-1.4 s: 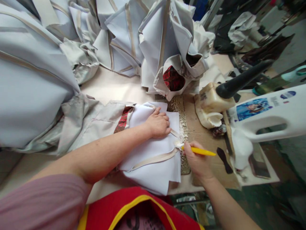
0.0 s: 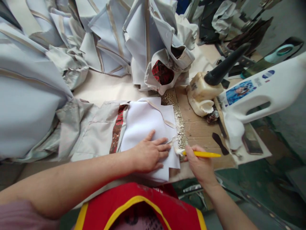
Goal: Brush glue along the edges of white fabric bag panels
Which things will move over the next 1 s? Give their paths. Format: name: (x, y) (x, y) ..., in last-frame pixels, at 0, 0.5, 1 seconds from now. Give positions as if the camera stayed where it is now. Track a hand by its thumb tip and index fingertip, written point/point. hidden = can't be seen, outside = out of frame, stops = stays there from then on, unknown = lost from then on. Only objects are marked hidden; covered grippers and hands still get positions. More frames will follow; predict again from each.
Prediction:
yellow-handled glue brush: (198, 154) (199, 174) (203, 189)
left hand: (164, 168)/(170, 158) (168, 162)/(171, 155) (168, 162)/(168, 155)
right hand: (187, 143)/(187, 153) (188, 165)/(189, 177) (191, 175)/(189, 184)

